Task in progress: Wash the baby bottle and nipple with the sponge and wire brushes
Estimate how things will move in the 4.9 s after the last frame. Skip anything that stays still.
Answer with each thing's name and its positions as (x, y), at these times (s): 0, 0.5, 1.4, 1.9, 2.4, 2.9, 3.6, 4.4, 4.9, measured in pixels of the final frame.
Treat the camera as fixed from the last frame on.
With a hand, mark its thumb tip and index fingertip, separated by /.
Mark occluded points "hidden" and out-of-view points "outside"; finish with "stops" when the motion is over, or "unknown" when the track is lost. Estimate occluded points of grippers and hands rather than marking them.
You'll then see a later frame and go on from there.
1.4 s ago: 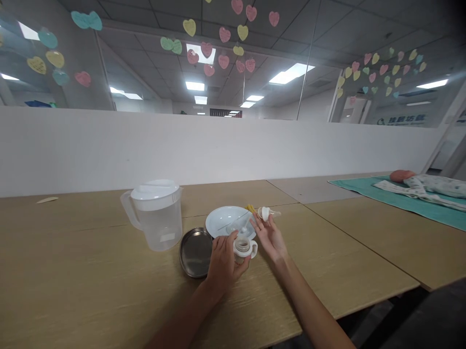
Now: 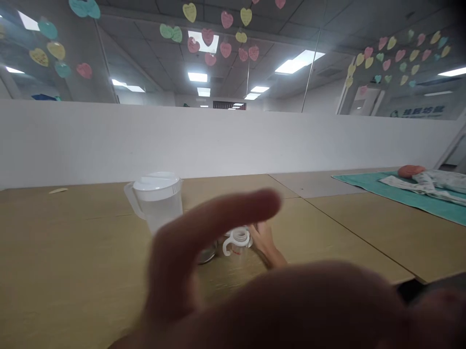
white bottle collar ring: hidden hidden (251, 218) (246, 217) (247, 215) (247, 215) (255, 213) (245, 223) (238, 223)
right hand: (246, 220)/(246, 216) (247, 223)/(248, 213) (244, 225)/(253, 212) (241, 224)/(251, 210) (243, 221)/(250, 208) (242, 220)/(249, 207) (251, 213)/(259, 207) (245, 219)/(246, 218) (247, 219)/(246, 217)

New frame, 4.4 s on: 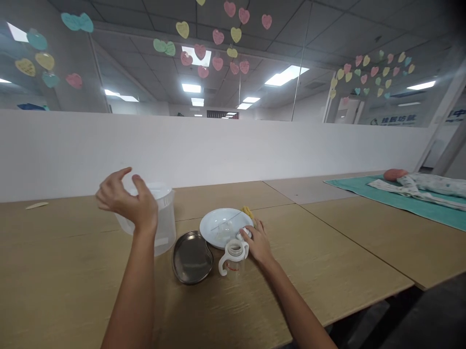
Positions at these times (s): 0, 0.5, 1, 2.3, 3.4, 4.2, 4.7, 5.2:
translucent plastic pitcher: (159, 221) (153, 220) (160, 216) (174, 213) (187, 227) (190, 220) (187, 222) (168, 209)
left hand: (144, 176)/(144, 170) (131, 190)/(138, 185) (134, 192)/(133, 187) (198, 186)/(197, 178) (219, 191)/(217, 188) (217, 188)/(214, 182) (215, 189)/(211, 184) (151, 181)/(148, 173)
right hand: (242, 230)/(243, 229) (245, 230)/(243, 227) (246, 229)/(243, 229) (245, 229)/(242, 230) (244, 234)/(243, 244) (252, 234)/(247, 245) (246, 238)/(246, 247) (246, 243)/(247, 249)

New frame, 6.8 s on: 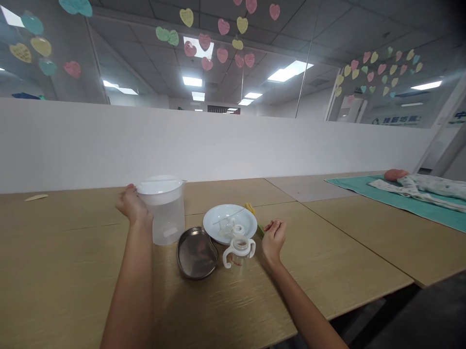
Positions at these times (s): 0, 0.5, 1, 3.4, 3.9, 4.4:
yellow sponge brush with green handle: (253, 212) (251, 212) (251, 212) (274, 200) (252, 202) (250, 204)
left hand: (136, 190)/(134, 186) (138, 181)/(137, 186) (165, 161)/(165, 157) (233, 200)/(225, 193) (240, 201)/(234, 200) (241, 200)/(234, 201)
right hand: (277, 221)/(271, 225) (265, 219)/(262, 228) (270, 220)/(266, 222) (277, 220)/(268, 227) (266, 219)/(263, 232) (266, 222)/(265, 234)

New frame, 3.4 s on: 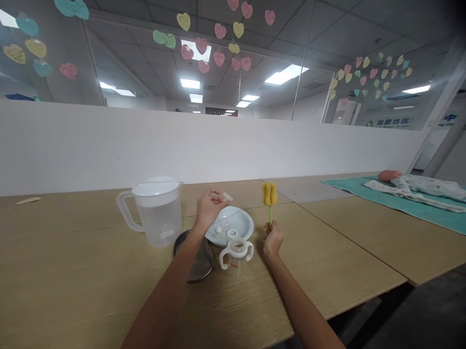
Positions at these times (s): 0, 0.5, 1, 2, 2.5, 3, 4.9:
yellow sponge brush with green handle: (270, 202) (248, 204) (247, 206) (251, 205) (245, 211) (254, 204) (242, 213)
left hand: (229, 202)/(222, 195) (236, 203)/(231, 202) stops
right hand: (274, 222)/(265, 229) (262, 221)/(260, 233) (263, 223)/(261, 236) (265, 222)/(262, 236) (264, 229)/(259, 238) (265, 223)/(260, 233) (266, 226)/(262, 236)

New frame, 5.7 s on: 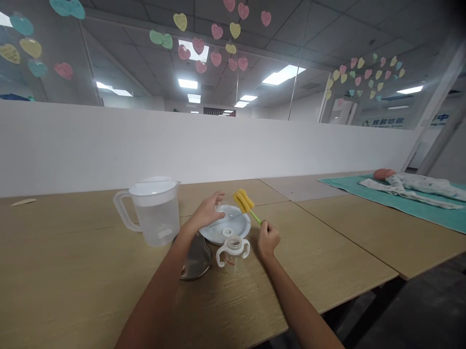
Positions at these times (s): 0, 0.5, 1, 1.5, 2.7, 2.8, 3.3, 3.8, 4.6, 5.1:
yellow sponge brush with green handle: (248, 206) (241, 209) (235, 216) (230, 221) (237, 211) (237, 210) (235, 212) (237, 211) (236, 212) (232, 217)
clear bottle cap: (218, 210) (222, 200) (223, 207) (219, 214) (193, 237) stops
left hand: (224, 216)/(225, 196) (221, 204)/(222, 178) (228, 216)/(235, 194) (226, 204)/(226, 209) (204, 235)/(198, 223) (196, 240)/(200, 221) (199, 237)/(208, 216) (219, 231)/(221, 228) (216, 210)/(217, 200) (212, 211)/(225, 211)
right hand: (266, 223)/(260, 232) (263, 222)/(258, 232) (260, 223)/(257, 234) (256, 225)/(254, 236) (259, 221)/(256, 233) (259, 221)/(257, 233) (258, 221)/(256, 234) (259, 221)/(256, 233) (258, 221)/(254, 233) (255, 222)/(252, 233)

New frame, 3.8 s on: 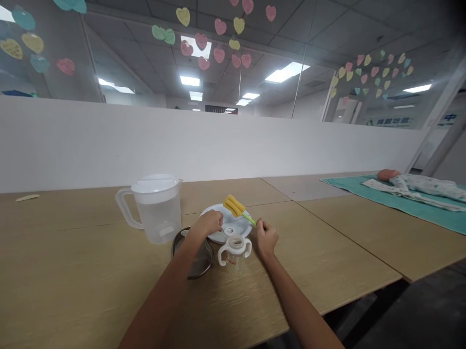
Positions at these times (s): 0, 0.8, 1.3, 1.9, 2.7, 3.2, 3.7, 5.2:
left hand: (221, 230)/(222, 227) (218, 208)/(219, 199) (214, 210)/(227, 210) (213, 208)/(222, 210) (217, 208)/(218, 211) (217, 204)/(211, 207) (214, 205)/(208, 206) (213, 201)/(215, 200)

